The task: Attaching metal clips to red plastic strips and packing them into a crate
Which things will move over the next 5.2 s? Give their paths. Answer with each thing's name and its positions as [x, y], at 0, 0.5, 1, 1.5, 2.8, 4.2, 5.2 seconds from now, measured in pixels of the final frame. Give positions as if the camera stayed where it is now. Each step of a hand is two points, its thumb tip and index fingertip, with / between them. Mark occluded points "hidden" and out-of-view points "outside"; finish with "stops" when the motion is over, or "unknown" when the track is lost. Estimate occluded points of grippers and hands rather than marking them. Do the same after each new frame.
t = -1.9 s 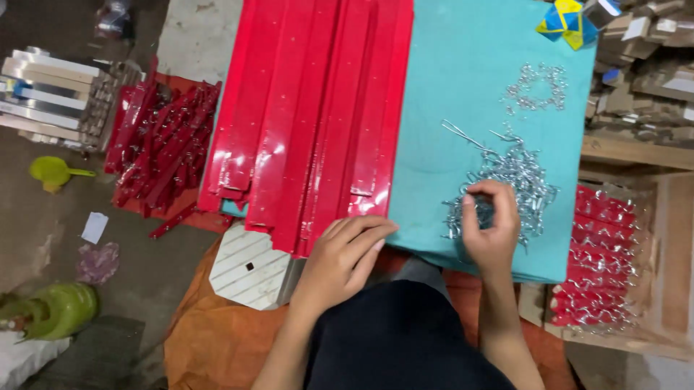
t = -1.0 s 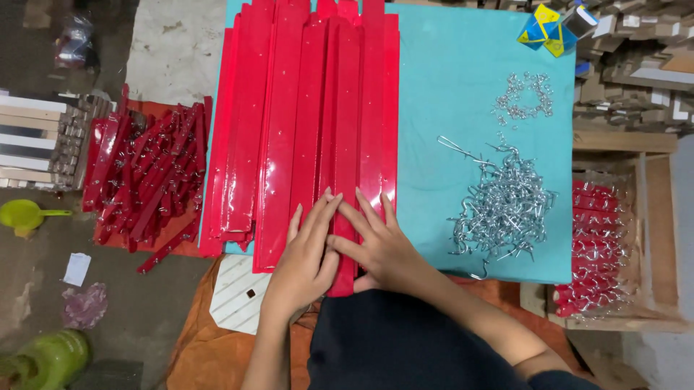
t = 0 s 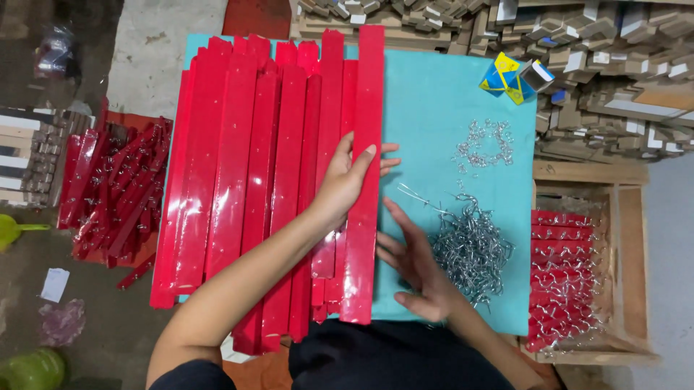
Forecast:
long red plastic strip: [363, 175] [396, 175] [390, 174] [391, 173] [387, 175] stops
left hand: [372, 147]/[355, 131] [402, 168]/[384, 120] [396, 180]/[393, 136] [396, 179]/[393, 136] [402, 170]/[396, 117] stops
right hand: [386, 285]/[390, 220] [386, 236]/[401, 193] [381, 243]/[393, 204] [382, 242]/[394, 204] [453, 130]/[450, 121] [389, 86]/[388, 83] [382, 96]/[382, 89]

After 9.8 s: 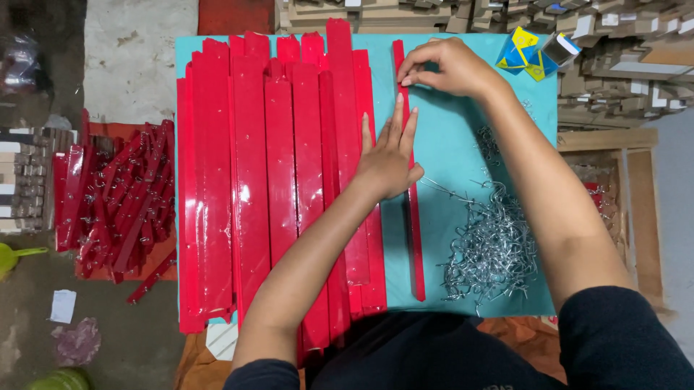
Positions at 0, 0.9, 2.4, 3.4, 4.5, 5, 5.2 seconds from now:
long red plastic strip: [410, 170] [409, 168] [408, 172] [402, 140] [403, 147] stops
small metal screw eye: hidden hidden hidden [423, 189] [409, 221] stops
left hand: [420, 167]/[416, 109] [420, 166]/[416, 109] [416, 164]/[412, 103] [417, 195]/[414, 109] [416, 205]/[413, 107] stops
right hand: [403, 80]/[399, 81] [402, 79]/[407, 82] [422, 79]/[420, 68] [431, 186]/[422, 180] [410, 224]/[414, 226] [401, 236]/[411, 214] [412, 231]/[402, 221]

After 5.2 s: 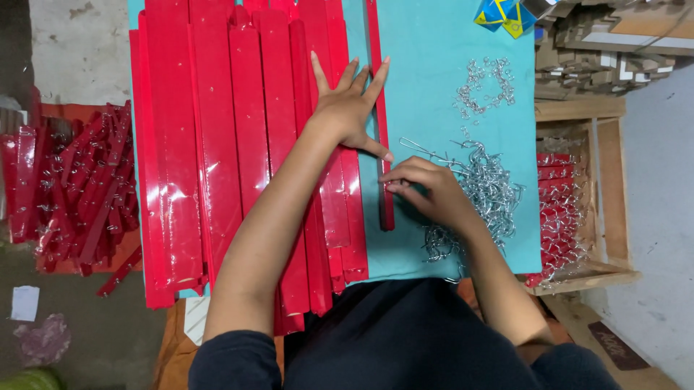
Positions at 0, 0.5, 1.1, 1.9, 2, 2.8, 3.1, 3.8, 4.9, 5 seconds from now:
right hand: [392, 189]/[382, 180] [388, 185]/[396, 194] [386, 185]/[393, 185] [387, 186]/[388, 183] [386, 186]/[393, 185] [384, 188]/[391, 186] [384, 191]/[386, 179] [383, 186]/[391, 191] [391, 191]/[385, 188] [389, 190]/[388, 186]

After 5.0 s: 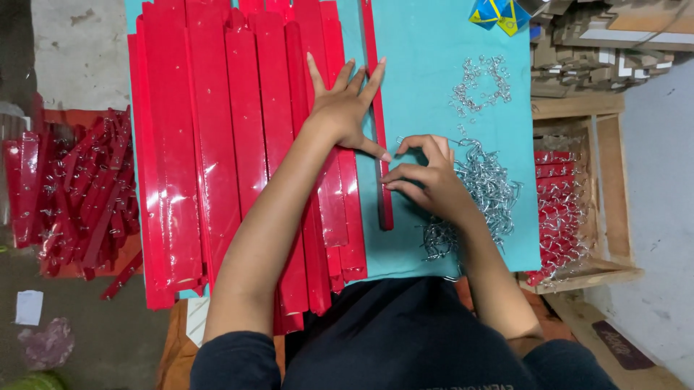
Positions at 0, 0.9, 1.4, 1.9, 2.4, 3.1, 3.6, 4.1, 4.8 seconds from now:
small metal screw eye: [385, 182] [386, 181] [388, 182] [380, 185] [371, 188] stops
metal wire hook: hidden hidden hidden hidden hidden hidden [474, 148] [497, 125] [407, 210]
left hand: [393, 165]/[386, 60] [393, 164]/[386, 60] [396, 166]/[388, 62] [374, 154]/[371, 59] [371, 136]/[375, 67] [372, 179]/[386, 78] stops
right hand: [387, 187]/[385, 183] [387, 186]/[384, 181] [389, 184]/[397, 192] [367, 216]/[375, 186] [385, 263]/[380, 219] [478, 159]/[481, 142] [483, 151]/[488, 143] [507, 131]/[519, 110] [411, 209]/[407, 207]

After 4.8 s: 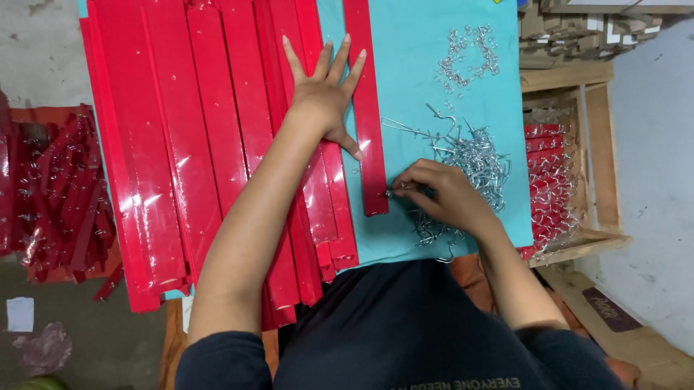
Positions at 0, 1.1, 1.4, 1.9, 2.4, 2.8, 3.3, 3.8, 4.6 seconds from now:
metal wire hook: hidden [439, 114] [439, 114] [439, 114] [436, 114] [387, 140] [386, 139] [381, 140] [375, 141]
right hand: [399, 191]/[395, 189] [400, 194]/[396, 190] [395, 203]/[386, 199] [441, 146]/[428, 133] [438, 134]/[447, 124] [395, 144]/[393, 141] [393, 142]/[393, 141] [367, 142]/[374, 143] [480, 135]/[487, 137]

